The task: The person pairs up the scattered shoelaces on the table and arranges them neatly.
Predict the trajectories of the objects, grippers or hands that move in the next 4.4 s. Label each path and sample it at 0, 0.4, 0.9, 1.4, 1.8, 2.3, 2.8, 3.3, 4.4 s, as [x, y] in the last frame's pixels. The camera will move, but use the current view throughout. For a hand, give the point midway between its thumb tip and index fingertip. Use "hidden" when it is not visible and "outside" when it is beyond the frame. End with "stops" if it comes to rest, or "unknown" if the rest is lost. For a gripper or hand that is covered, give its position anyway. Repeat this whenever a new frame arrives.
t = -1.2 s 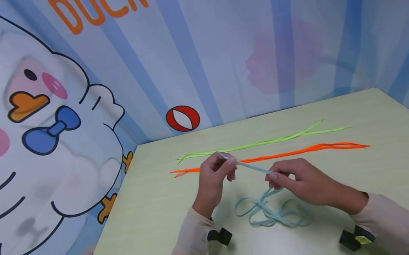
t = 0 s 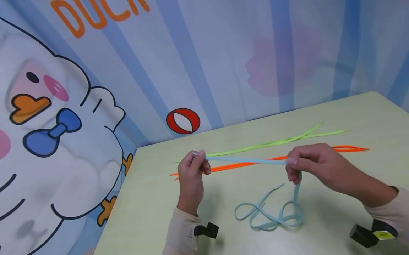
light blue shoelace: [297, 187] [288, 159] [282, 155] [278, 158] [274, 157] [274, 152] [274, 152] [272, 155] [272, 167]
left hand: [204, 154] [197, 153] [190, 155] [184, 162] [182, 165] [179, 165] [182, 166] [182, 168] [182, 175]
right hand: [284, 166] [291, 162] [302, 156] [310, 156] [316, 154] [324, 145] [331, 143] [332, 142] [334, 157]

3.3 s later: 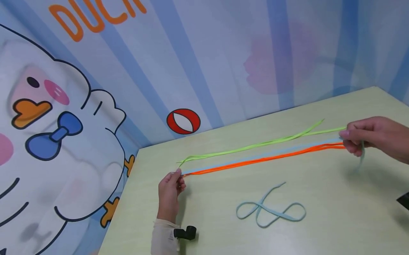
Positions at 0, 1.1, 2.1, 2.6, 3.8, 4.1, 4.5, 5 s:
light blue shoelace: [272, 153] [273, 165] [274, 173] stops
left hand: [183, 168] [183, 175] [184, 181] [184, 181] [199, 177] [204, 177] [222, 177] [249, 177]
right hand: [334, 139] [336, 154] [337, 159] [338, 157] [302, 170] [295, 172] [287, 178] [285, 181]

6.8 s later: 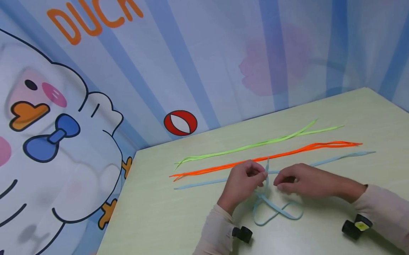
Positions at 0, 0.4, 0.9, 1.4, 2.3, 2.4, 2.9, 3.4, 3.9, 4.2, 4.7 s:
light blue shoelace: [270, 203] [270, 204] [270, 209] [275, 213] [293, 192] [295, 187] [299, 167] [292, 150] [289, 147] [285, 147] [276, 143]
left hand: [261, 170] [260, 166] [259, 164] [253, 156] [227, 159] [224, 159] [213, 156] [207, 155] [200, 153] [196, 153] [193, 154]
right hand: [270, 182] [267, 183] [267, 185] [269, 177] [276, 168] [277, 167] [287, 160] [291, 153] [293, 151] [296, 148] [307, 140]

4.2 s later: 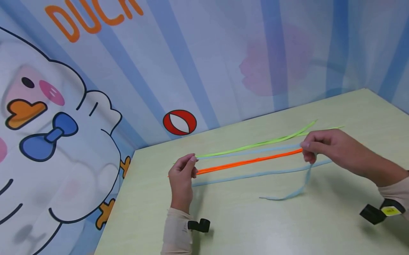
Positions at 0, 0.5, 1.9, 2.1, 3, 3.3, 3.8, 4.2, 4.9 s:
light blue shoelace: [285, 147] [276, 143] [270, 149] [270, 152] [270, 166] [270, 170] [270, 173] stops
left hand: [195, 153] [192, 154] [179, 162] [179, 164] [179, 172] [179, 175] [178, 177] [177, 178] [176, 175]
right hand: [296, 149] [307, 141] [329, 137] [332, 140] [328, 153] [327, 154] [327, 157] [327, 158] [321, 152]

